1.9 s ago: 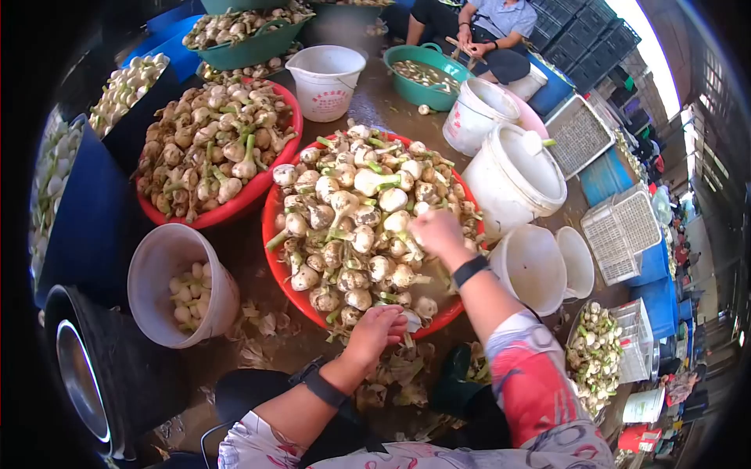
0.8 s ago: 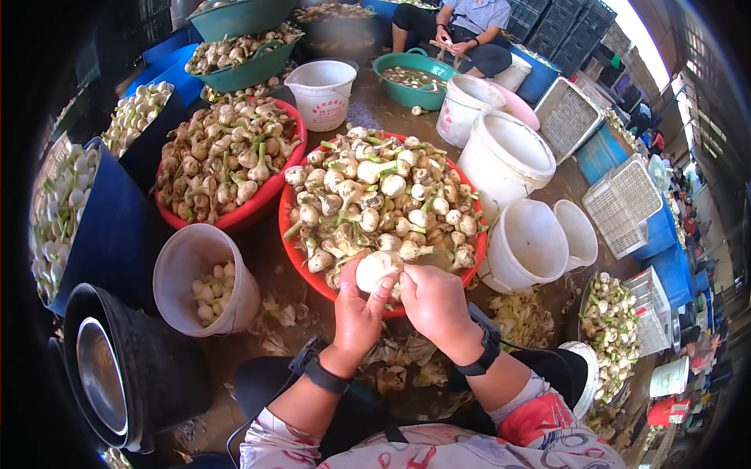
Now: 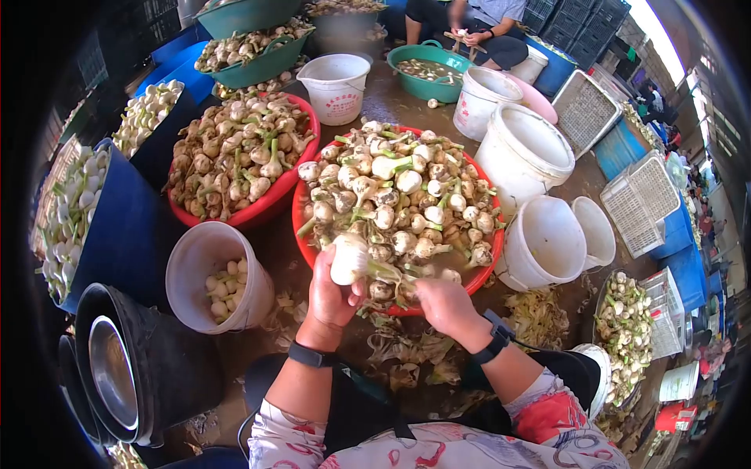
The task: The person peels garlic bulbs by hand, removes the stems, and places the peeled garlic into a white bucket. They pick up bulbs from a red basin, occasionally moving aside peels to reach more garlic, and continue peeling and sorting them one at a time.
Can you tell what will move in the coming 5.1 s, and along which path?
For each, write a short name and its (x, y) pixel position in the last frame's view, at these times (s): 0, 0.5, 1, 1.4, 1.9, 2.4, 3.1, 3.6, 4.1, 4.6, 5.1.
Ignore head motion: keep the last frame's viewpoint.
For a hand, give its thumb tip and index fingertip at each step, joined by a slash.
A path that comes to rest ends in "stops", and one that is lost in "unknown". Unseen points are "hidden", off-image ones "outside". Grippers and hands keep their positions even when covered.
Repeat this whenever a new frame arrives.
garlic bulb with green stem: (350, 259) (376, 281) (397, 278) (403, 289) (418, 306) (415, 301) (402, 280) (446, 257) (506, 184) hidden hidden
garlic bulb with green stem: hidden hidden hidden hidden hidden hidden hidden hidden hidden (453, 255) (423, 246)
left hand: (326, 243)/(355, 249) (359, 255)/(387, 271) (377, 263)/(406, 275) (416, 295)/(414, 272) (428, 309)/(427, 304) (430, 315)/(424, 290) (383, 272)/(399, 268) (410, 282)/(418, 280) (420, 269)/(426, 269) (423, 278)/(429, 278) (414, 251)/(420, 242)
right hand: (421, 301)/(420, 291) (422, 295)/(424, 306) (437, 302)/(438, 310) (439, 290)/(434, 294) (431, 315)/(434, 306) (439, 289)/(437, 289) (420, 293)/(426, 274) (443, 255)/(445, 247) (517, 172)/(501, 172) (452, 260)/(460, 244) (423, 262)/(438, 219)

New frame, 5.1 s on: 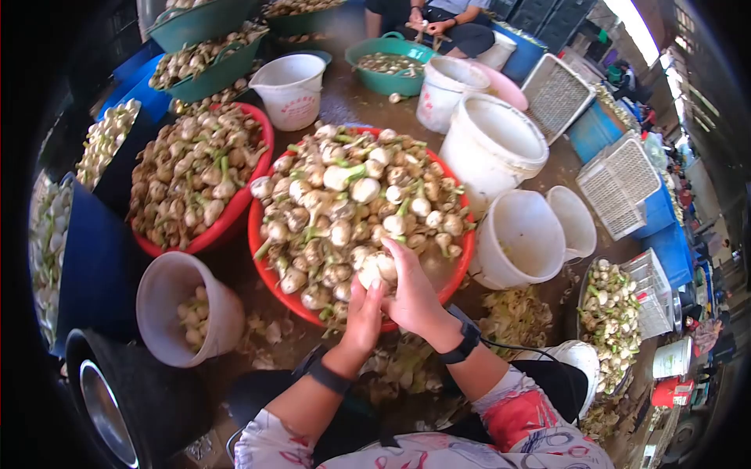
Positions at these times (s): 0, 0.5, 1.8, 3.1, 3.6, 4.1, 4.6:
garlic bulb with green stem: (377, 271) (342, 303) (326, 293) (385, 312) (423, 273) (495, 154) hidden
left hand: (367, 278)/(376, 264) (334, 295)/(336, 278) (312, 294)/(331, 276) (366, 311)/(378, 307) (379, 307)/(387, 305) (377, 290)/(386, 290) (384, 297)/(391, 296)
right hand: (379, 289)/(391, 241) (366, 316)/(375, 333) (389, 318)/(386, 315) (391, 319)/(397, 293) (412, 267)/(416, 265) (506, 159)/(485, 154) (410, 259)/(422, 257)

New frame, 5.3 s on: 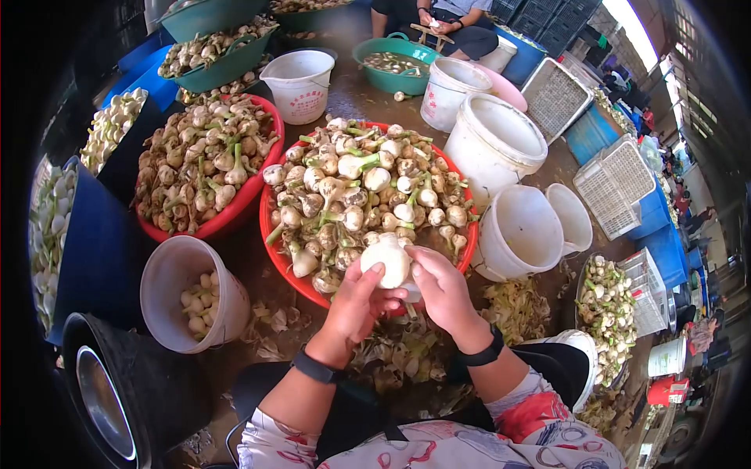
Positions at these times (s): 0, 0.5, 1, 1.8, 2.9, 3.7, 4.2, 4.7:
garlic bulb with green stem: (385, 263) (387, 279) (390, 281) (357, 283) (377, 283) (385, 297) (359, 284) (436, 255)
left hand: (378, 263)/(391, 257) (391, 288)/(382, 263) (393, 286)/(379, 264) (340, 267)/(370, 273) (389, 289)/(379, 264) (398, 309)/(391, 279) (338, 273)/(358, 269) (385, 289)/(394, 289)
right hand: (412, 269)/(408, 253) (417, 287)/(413, 274) (419, 294)/(426, 294) (420, 292)/(416, 293) (412, 301)/(415, 300) (405, 301)/(405, 309) (407, 307)/(407, 287) (430, 244)/(433, 248)

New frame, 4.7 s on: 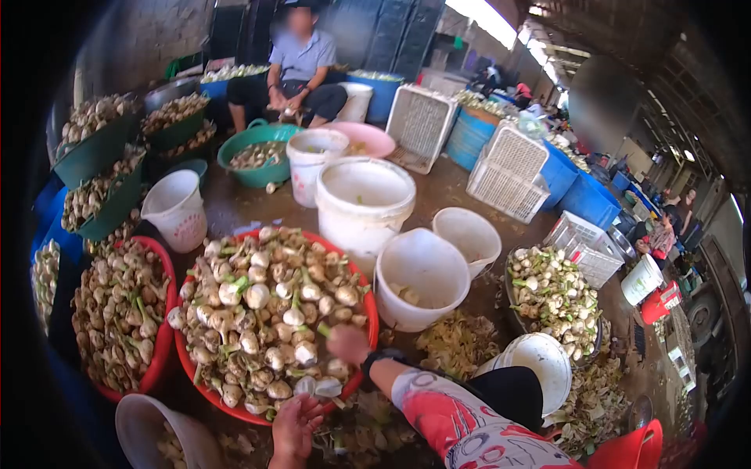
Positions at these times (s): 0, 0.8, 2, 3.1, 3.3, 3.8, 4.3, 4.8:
garlic bulb with green stem: hidden (343, 292) (278, 386) (281, 407) (279, 417) (288, 414) (270, 396) (268, 401)
left hand: (293, 401)/(304, 396) (299, 373)/(308, 370) (288, 394)/(264, 377) (264, 396)/(285, 387) (257, 401)/(291, 393) (306, 429)/(294, 397) (270, 398)/(276, 386) (276, 397)/(277, 388)
right hand: (331, 334)/(337, 335) (337, 295)/(349, 286) (296, 387)/(302, 401) (306, 408)/(306, 411) (304, 416)/(310, 417) (313, 392)/(311, 401) (328, 362)/(320, 354) (279, 406)/(276, 395)

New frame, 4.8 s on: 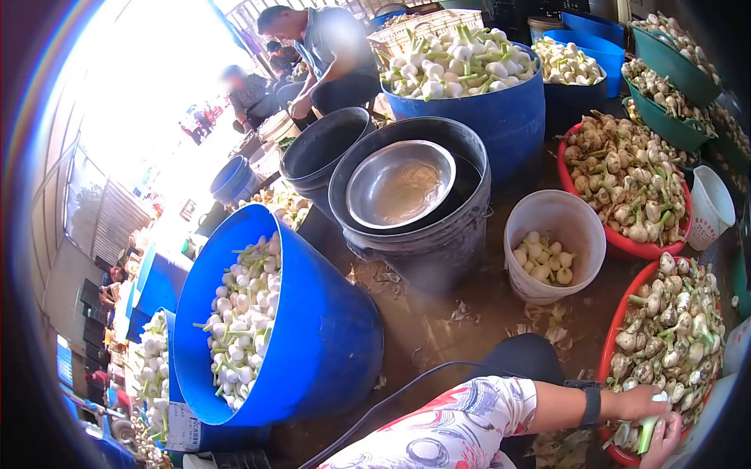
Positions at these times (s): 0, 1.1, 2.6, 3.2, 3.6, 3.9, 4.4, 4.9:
garlic bulb with green stem: (657, 403) (667, 383) (663, 432) hidden hidden hidden hidden hidden
garlic bulb with green stem: hidden hidden hidden (669, 416) (675, 404) (663, 416) (651, 442) (651, 432)
left hand: (661, 412)/(658, 405) (662, 363)/(674, 384) (644, 429)/(638, 436) (656, 416)/(650, 424) (674, 406)/(673, 403) (660, 422)/(669, 399) (659, 435)/(658, 433) (659, 432)/(650, 439)
right hand: (662, 420)/(666, 414) (657, 406)/(645, 411) (679, 425)/(674, 424) (666, 420)/(667, 422) (675, 426)/(682, 417) (663, 440)/(660, 439) (648, 464)/outside (641, 453)/(645, 448)

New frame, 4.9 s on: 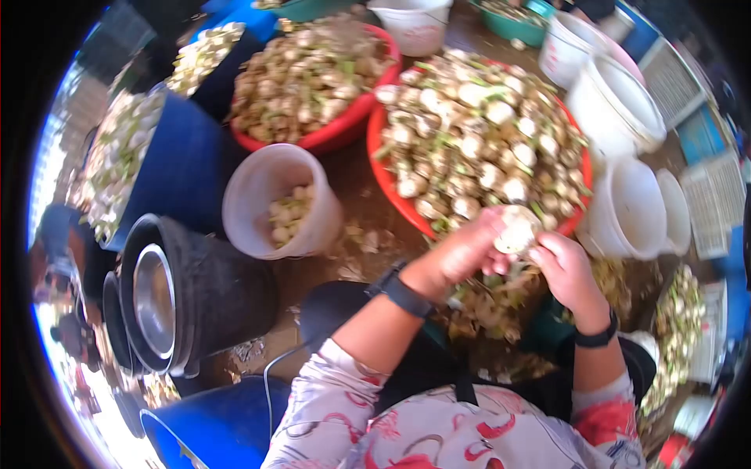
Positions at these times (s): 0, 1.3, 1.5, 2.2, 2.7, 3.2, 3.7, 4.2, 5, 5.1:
white plastic bucket with spout: (624, 210) (624, 210) (624, 210) (624, 210) (626, 227) (618, 244) (643, 262) (640, 250) (629, 253) (630, 253)
garlic bulb with green stem: (515, 230) (508, 218) (508, 236) (487, 205) (519, 208) (626, 246) hidden hidden hidden hidden
left hand: (518, 227)/(526, 233) (511, 226)/(502, 195) (516, 253)/(509, 218) (474, 187)/(497, 186) (512, 182)/(526, 191) (604, 227)/(607, 235) (572, 220)/(573, 215) (536, 208)/(538, 209) (535, 221)/(538, 227) (540, 224)/(542, 230)
right hand: (536, 251)/(536, 241) (542, 246)/(545, 242) (535, 254)/(538, 256) (578, 228)/(580, 235) (610, 262)/(611, 260) (597, 286)/(597, 283) (620, 289)/(618, 287) (622, 275)/(618, 275) (563, 232)/(559, 235) (571, 237)/(566, 239)

